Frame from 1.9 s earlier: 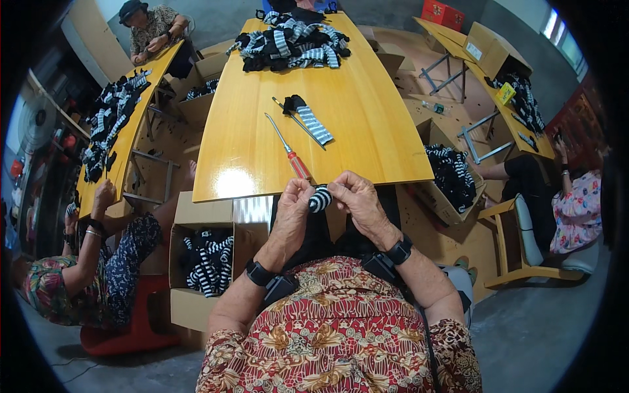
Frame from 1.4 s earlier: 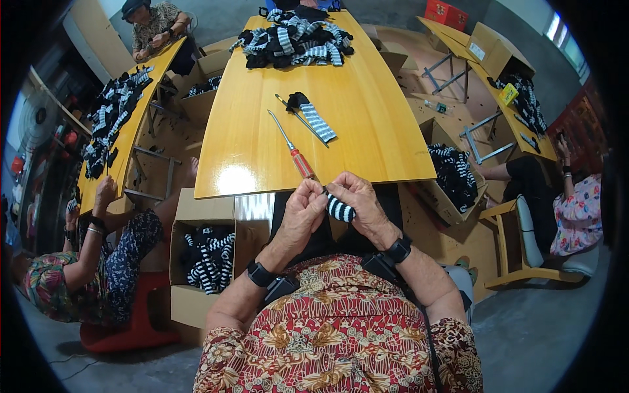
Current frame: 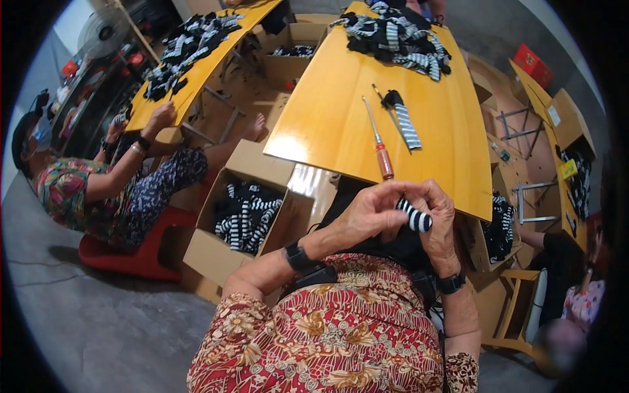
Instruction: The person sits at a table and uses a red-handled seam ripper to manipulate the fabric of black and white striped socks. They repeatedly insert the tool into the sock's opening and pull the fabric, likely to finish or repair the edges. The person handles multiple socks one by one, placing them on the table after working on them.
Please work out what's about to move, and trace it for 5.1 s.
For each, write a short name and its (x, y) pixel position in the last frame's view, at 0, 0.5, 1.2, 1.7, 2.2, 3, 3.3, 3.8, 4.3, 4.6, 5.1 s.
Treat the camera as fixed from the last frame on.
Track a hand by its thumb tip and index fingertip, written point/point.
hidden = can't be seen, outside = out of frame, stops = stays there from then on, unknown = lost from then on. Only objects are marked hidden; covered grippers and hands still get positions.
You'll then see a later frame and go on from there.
black and white striped sock: (415, 216) (406, 186) (398, 191) (363, 183) (343, 155) (332, 146) (345, 152) (343, 142) (374, 126) (385, 130) (392, 125)
red-handled metal tool: (379, 145) (379, 145) (379, 145) (379, 145) (379, 140) (395, 222) (394, 218) (392, 212) (407, 203) (411, 200) (413, 184)
left hand: (407, 220)/(416, 190) (389, 176)/(398, 165) (394, 185)/(399, 171) (367, 171)/(375, 166) (356, 158)/(356, 149) (310, 129)/(325, 134) (324, 133)/(335, 137) (349, 123)/(347, 117) (379, 119)/(384, 121) (392, 126)/(403, 129) (395, 124)/(411, 122)
right hand: (411, 193)/(415, 201) (402, 192)/(400, 187) (399, 190)/(398, 183) (368, 205)/(368, 200) (383, 160)/(387, 142) (407, 247)/(405, 220) (402, 242)/(402, 215) (402, 237)/(401, 212) (416, 227)/(413, 205) (419, 222)/(416, 202) (418, 208)/(424, 183)

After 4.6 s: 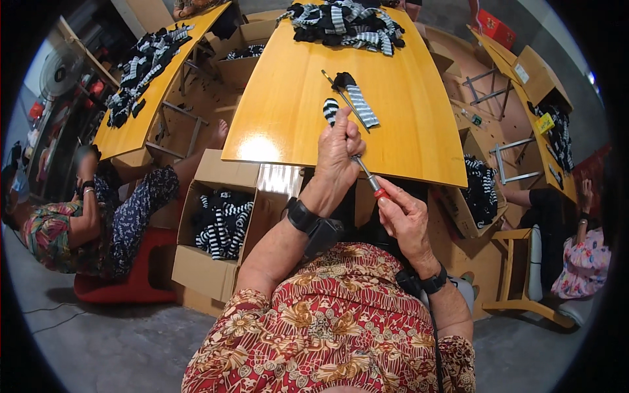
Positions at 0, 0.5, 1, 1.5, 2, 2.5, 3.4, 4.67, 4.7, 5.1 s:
black and white striped sock: (333, 114) (336, 108) (337, 119) (347, 132) (315, 106) (323, 101) (317, 145) (336, 140) (338, 138) (344, 134)
red-handled metal tool: (371, 180) (368, 164) (360, 173) (369, 183) (364, 182) (372, 178) (382, 200) (374, 195) (374, 194) (383, 193)
left hand: (339, 109)/(352, 110) (337, 106)/(357, 100) (301, 73)/(318, 64) (326, 84)/(333, 75) (270, 80)/(288, 69) (301, 78)/(318, 63) (332, 154)/(352, 153) (301, 111)/(318, 102) (307, 110)/(321, 101) (312, 94)/(325, 90)
right hand: (383, 201)/(377, 181) (379, 187)/(380, 161) (377, 197)/(376, 169) (379, 193)/(378, 168) (387, 209)/(380, 184) (388, 206)/(388, 176) (405, 223)/(398, 198) (390, 217)/(388, 193) (390, 216)/(389, 191) (396, 215)/(394, 190)

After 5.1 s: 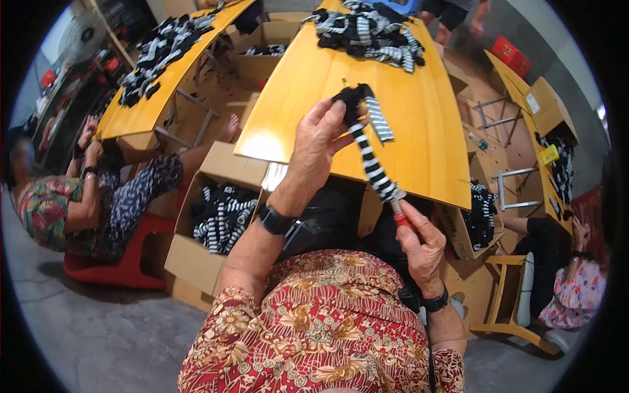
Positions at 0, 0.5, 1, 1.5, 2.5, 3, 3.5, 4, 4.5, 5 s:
black and white striped sock: (363, 145) (374, 151) (369, 151) (359, 146) (368, 149) (367, 174) (366, 170) (376, 168) (372, 174) (371, 165)
red-handled metal tool: (396, 207) (400, 212) (400, 214) (401, 212) (400, 202) (408, 222) (408, 222) (415, 224) (411, 224) (410, 217)
left hand: (337, 103)/(348, 100) (359, 122)/(359, 114) (345, 108)/(343, 86) (335, 107)/(348, 95) (349, 129)/(362, 119) (328, 147)/(344, 138) (339, 139)/(346, 139) (347, 141)/(354, 140) (356, 149)/(359, 147) (351, 136)/(354, 131)
right hand: (403, 229)/(404, 205) (403, 222)/(405, 198) (402, 225)/(405, 201) (407, 222)/(405, 198) (398, 211)/(399, 188) (420, 225)/(408, 206) (422, 232)/(412, 210) (425, 230)/(417, 207) (423, 229)/(414, 208) (421, 221)/(412, 201)

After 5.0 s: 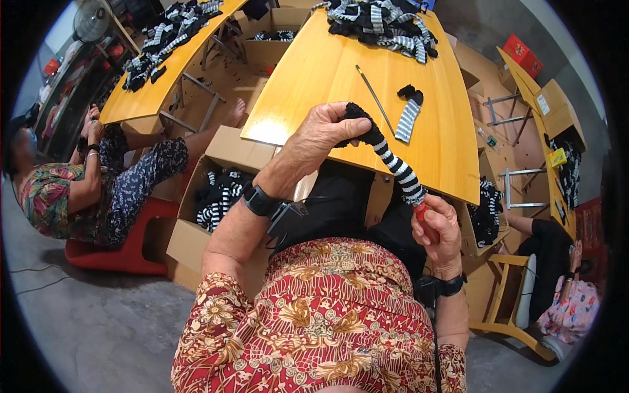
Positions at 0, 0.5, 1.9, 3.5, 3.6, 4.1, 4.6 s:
black and white striped sock: (384, 153) (362, 143) (408, 139) (336, 119) (342, 130) (371, 162) (370, 162)
red-handled metal tool: (421, 209) (402, 199) (431, 203) (397, 149) (385, 139) (382, 127) (382, 127)
left hand: (366, 122)/(368, 118) (339, 95)/(355, 88) (388, 106)/(391, 106) (331, 105)/(326, 85) (340, 110)/(333, 85) (373, 145)/(374, 132) (378, 147)/(382, 146)
right hand: (432, 215)/(424, 193) (408, 221)/(411, 195) (433, 208)/(430, 186) (405, 174)/(404, 157) (391, 161)/(390, 145) (390, 135)/(386, 134) (392, 137)/(391, 135)

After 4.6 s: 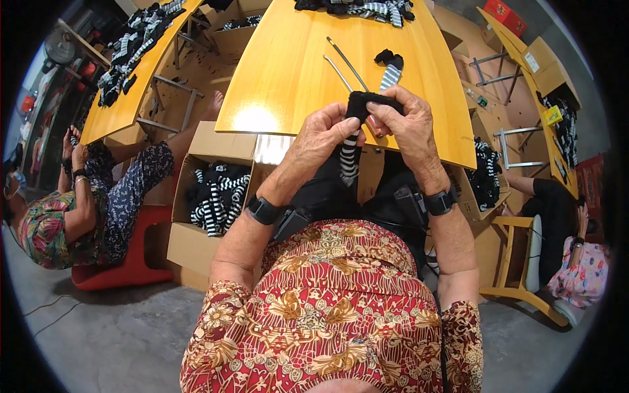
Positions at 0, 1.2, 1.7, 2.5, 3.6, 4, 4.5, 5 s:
black and white striped sock: (352, 136) (259, 156) hidden hidden hidden hidden hidden hidden
gray striped sock with black foot: (391, 72) (394, 76) (406, 95) (372, 197) (471, 75) (404, 217) (386, 201) (375, 202)
left hand: (358, 118)/(364, 117) (249, 136)/(260, 136) (250, 147)/(253, 135) (340, 192)/(343, 182) (334, 159)/(340, 157) (363, 176)/(370, 172) (378, 200)/(385, 190) (376, 193)/(377, 194)
right hand: (373, 106)/(372, 104) (383, 98)/(384, 89) (419, 96)/(414, 91) (403, 192)/(399, 183) (477, 75)/(475, 62) (434, 206)/(432, 191) (400, 194)/(398, 186) (394, 197)/(389, 192)

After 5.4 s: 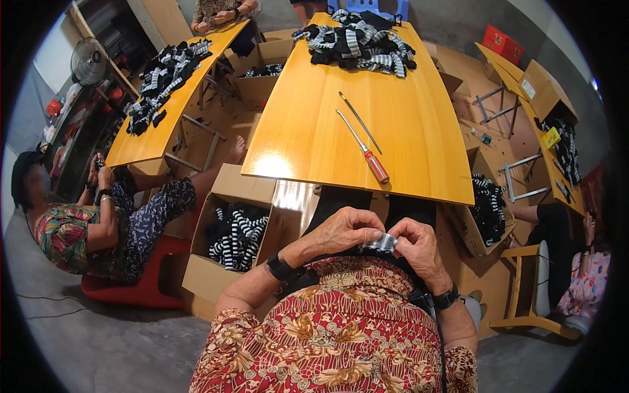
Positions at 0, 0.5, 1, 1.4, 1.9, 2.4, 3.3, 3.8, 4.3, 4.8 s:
gray striped sock with black foot: (382, 244) (391, 214) (401, 167) (399, 174) (406, 178) (408, 176) (405, 182) (398, 177) (402, 176) (409, 177)
left hand: (381, 235)/(382, 237) (388, 201)/(389, 200) (385, 197)/(386, 191) (385, 199)/(385, 196) (387, 194)/(386, 195) (391, 200)/(391, 197) (388, 197)/(388, 194) (397, 201)/(397, 200) (401, 198)/(399, 195) (388, 191)/(391, 185)
right hand: (394, 238)/(389, 236) (408, 209)/(404, 211) (405, 195)/(407, 194) (400, 200)/(394, 199) (396, 201)/(394, 198) (399, 198)/(397, 196) (402, 200)/(408, 202) (405, 201)/(402, 193) (410, 198)/(408, 195) (405, 194)/(403, 192)

